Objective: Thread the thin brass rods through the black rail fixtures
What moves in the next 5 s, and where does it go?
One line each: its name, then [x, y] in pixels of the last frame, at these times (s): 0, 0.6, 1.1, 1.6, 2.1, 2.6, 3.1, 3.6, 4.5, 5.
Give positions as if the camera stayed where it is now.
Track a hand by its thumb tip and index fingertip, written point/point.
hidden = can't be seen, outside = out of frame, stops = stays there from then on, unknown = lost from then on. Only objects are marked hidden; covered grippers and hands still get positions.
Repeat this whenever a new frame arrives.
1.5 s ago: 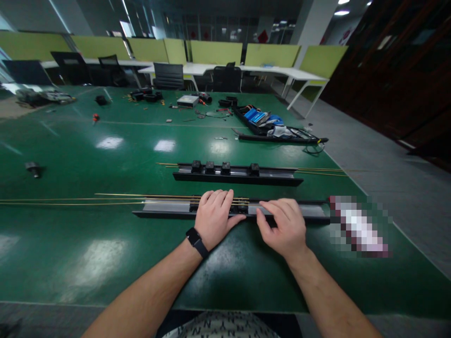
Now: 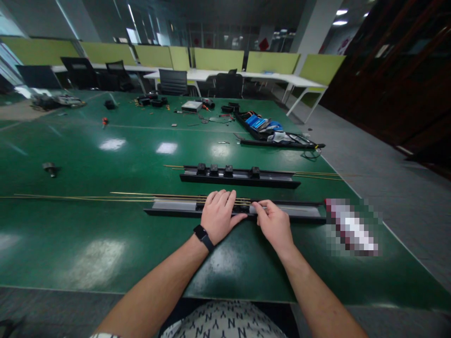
thin brass rod: [133, 201] [137, 200] [140, 200] [143, 199] [145, 198] [147, 198] [150, 198] [155, 199] [161, 199] [163, 199]

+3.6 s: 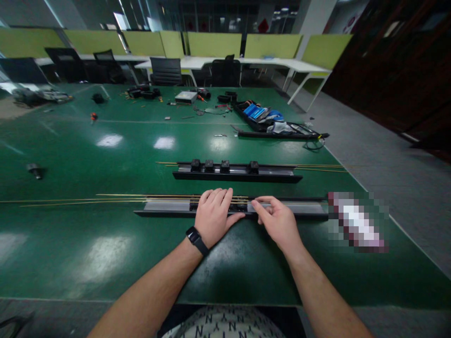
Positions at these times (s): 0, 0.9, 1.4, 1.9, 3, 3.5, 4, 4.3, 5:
thin brass rod: [142, 202] [149, 201] [152, 201] [156, 201] [166, 202] [171, 202] [174, 202] [178, 202] [181, 202]

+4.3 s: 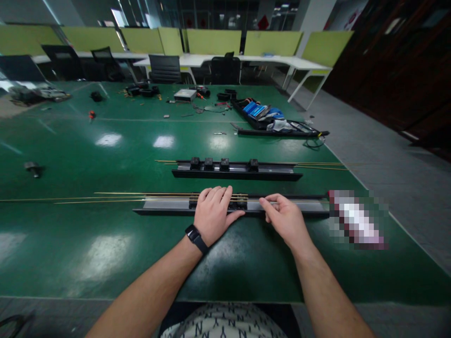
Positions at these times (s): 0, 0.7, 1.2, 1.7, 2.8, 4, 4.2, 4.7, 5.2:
thin brass rod: [178, 200] [181, 200] [183, 200] [191, 201] [197, 201] [204, 203] [205, 202] [209, 202] [214, 203]

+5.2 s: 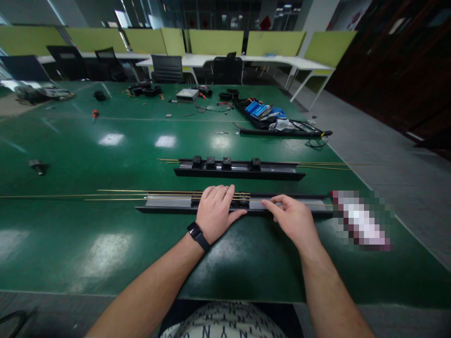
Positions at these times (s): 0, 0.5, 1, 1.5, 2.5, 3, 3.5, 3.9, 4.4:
thin brass rod: [216, 201] [218, 200] [223, 200] [228, 200] [237, 201] [242, 201] [250, 201] [252, 201] [256, 201]
right hand: [263, 199]/[268, 205] [257, 199]/[263, 205] [254, 200]/[261, 204] [257, 201]/[264, 201] [255, 198]/[260, 204] [253, 201]/[259, 201] [259, 199]/[264, 203] [254, 199]/[260, 203] [254, 201]/[263, 198]

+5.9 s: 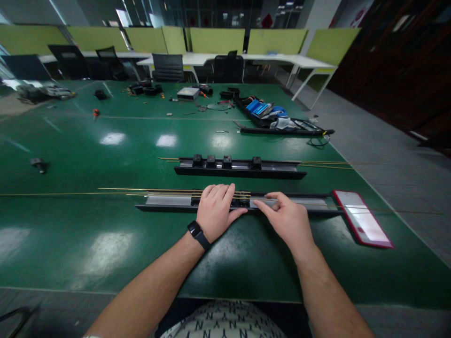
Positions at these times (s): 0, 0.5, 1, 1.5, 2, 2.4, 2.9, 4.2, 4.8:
thin brass rod: [273, 203] [277, 203] [282, 203] [286, 203] [289, 203] [292, 204] [295, 205] [299, 204] [302, 205]

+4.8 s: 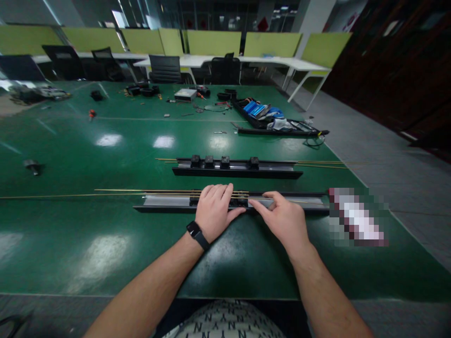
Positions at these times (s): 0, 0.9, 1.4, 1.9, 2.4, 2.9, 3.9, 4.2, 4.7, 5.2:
thin brass rod: [299, 204] [303, 204] [306, 204] [307, 203] [311, 204] [312, 205] [317, 205] [321, 205] [322, 205] [326, 206]
right hand: [251, 200]/[262, 197] [253, 200]/[263, 198] [255, 198]/[266, 206] [250, 198]/[259, 201] [258, 198]/[269, 202] [251, 198]/[260, 203] [256, 197]/[266, 202] [264, 197]/[274, 202] [252, 199]/[263, 201] [264, 198]/[275, 204]

